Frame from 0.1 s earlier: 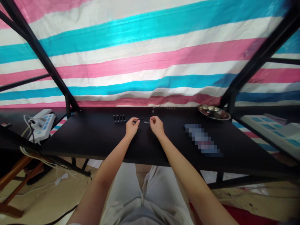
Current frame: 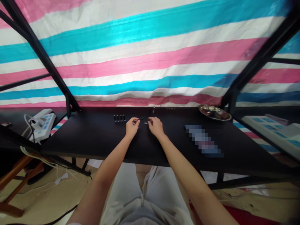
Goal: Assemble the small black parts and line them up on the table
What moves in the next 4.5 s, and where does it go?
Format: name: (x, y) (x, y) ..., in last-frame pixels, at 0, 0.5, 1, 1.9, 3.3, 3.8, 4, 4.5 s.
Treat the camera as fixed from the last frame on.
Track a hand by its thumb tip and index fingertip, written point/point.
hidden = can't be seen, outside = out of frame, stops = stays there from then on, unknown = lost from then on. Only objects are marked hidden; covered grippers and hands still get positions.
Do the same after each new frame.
small black pin: (140, 119) (141, 120) (141, 119) (142, 120) (128, 116) stops
small silver-tipped sleeve: (146, 123) (151, 119) (147, 118) (146, 120) (128, 119) stops
left hand: (139, 120)/(138, 120) (139, 121)/(138, 120) (140, 121)/(139, 120) (142, 122)/(141, 120) (127, 116)/(128, 115) stops
right hand: (149, 122)/(148, 119) (151, 119)/(151, 118) (152, 116)/(152, 117) (149, 118)/(146, 121) (150, 123)/(146, 121) stops

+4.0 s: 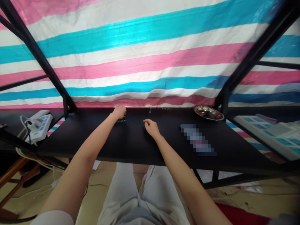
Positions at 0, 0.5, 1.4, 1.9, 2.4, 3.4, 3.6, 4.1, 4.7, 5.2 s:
small silver-tipped sleeve: (150, 112) (150, 112) (150, 112) (150, 112) (150, 112) (150, 111) (149, 111) (149, 115) (144, 117) (143, 117)
left hand: (123, 116)/(125, 116) (123, 116)/(125, 116) (144, 116)/(147, 107) (145, 112)/(146, 112) (141, 122)/(140, 121) (138, 121)/(137, 122) (137, 121)/(136, 122) (136, 120)/(135, 119) stops
right hand: (146, 123)/(142, 122) (147, 123)/(143, 121) (153, 121)/(153, 116) (152, 121)/(152, 117) (152, 115)/(152, 113) (148, 112)/(150, 113) (148, 112)/(148, 112) (146, 119)/(147, 119) stops

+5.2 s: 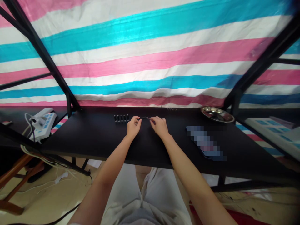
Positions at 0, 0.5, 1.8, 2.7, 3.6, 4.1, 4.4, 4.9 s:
small black pin: (142, 117) (144, 118) (146, 120) (137, 113) (132, 116) stops
small silver-tipped sleeve: (148, 117) (148, 118) (148, 121) (137, 116) (132, 120) stops
left hand: (141, 120)/(140, 119) (142, 121)/(142, 116) (145, 123)/(145, 120) (137, 113)/(137, 112) (131, 116)/(131, 115) (140, 112)/(140, 108) (148, 125)/(150, 121) (146, 131)/(148, 127)

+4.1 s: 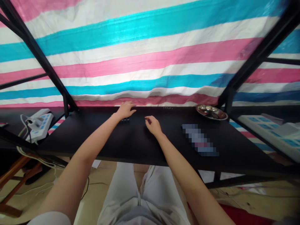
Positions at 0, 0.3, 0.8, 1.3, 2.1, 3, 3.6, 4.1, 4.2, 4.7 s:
small black pin: (128, 116) (128, 116) (128, 116) (128, 116) hidden (142, 122) stops
small silver-tipped sleeve: (128, 119) (128, 119) (128, 119) (128, 119) hidden (145, 123) (145, 122) (145, 122) (145, 122) (148, 115)
left hand: (136, 112)/(136, 108) (144, 124)/(146, 120) (142, 130)/(145, 126) (138, 127)/(141, 125) (132, 120)/(127, 111) (143, 122)/(144, 120) (141, 119)/(140, 124) (139, 118)/(136, 126) (139, 118)/(137, 126) (140, 119)/(139, 122)
right hand: (147, 121)/(145, 118) (150, 122)/(148, 119) (149, 124)/(147, 120) (148, 124)/(147, 120) (149, 124)/(147, 121) (150, 117)/(148, 124) (148, 118)/(145, 124) (147, 118)/(147, 125) (147, 118)/(147, 126) (153, 115)/(152, 122)

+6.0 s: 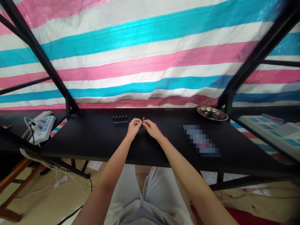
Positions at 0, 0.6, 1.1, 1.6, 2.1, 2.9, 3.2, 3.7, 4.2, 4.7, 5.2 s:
small black pin: (126, 117) (126, 117) (126, 117) (126, 117) (126, 117) (130, 118) (132, 119) (142, 123) stops
small silver-tipped sleeve: (127, 121) (127, 121) (127, 121) (127, 121) (127, 121) hidden hidden (145, 123) (146, 123) stops
small silver-tipped sleeve: (143, 119) (140, 123) (152, 109) (153, 109) (155, 109) stops
right hand: (143, 124)/(143, 125) (141, 124)/(142, 125) (151, 111)/(151, 110) (151, 111)/(151, 110) (154, 113)/(153, 111) (154, 116)/(152, 113) (151, 118)/(149, 116) (148, 118)/(147, 118) (147, 119)/(147, 118) (147, 119)/(147, 118) (150, 119)/(149, 118)

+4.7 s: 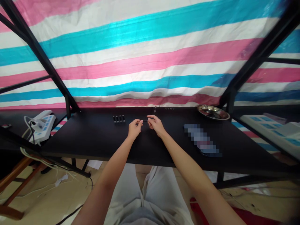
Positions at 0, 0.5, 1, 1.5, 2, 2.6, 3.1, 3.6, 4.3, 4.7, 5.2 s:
small silver-tipped sleeve: (146, 121) (147, 120) (145, 120) (141, 118) (145, 125) (154, 109) stops
right hand: (148, 119)/(148, 117) (151, 119)/(149, 117) (149, 118)/(147, 119) (144, 123)/(144, 124) (143, 127)/(148, 128) (152, 112)/(153, 112) (151, 112)/(152, 112) (150, 112)/(152, 112) (153, 113)/(155, 113) stops

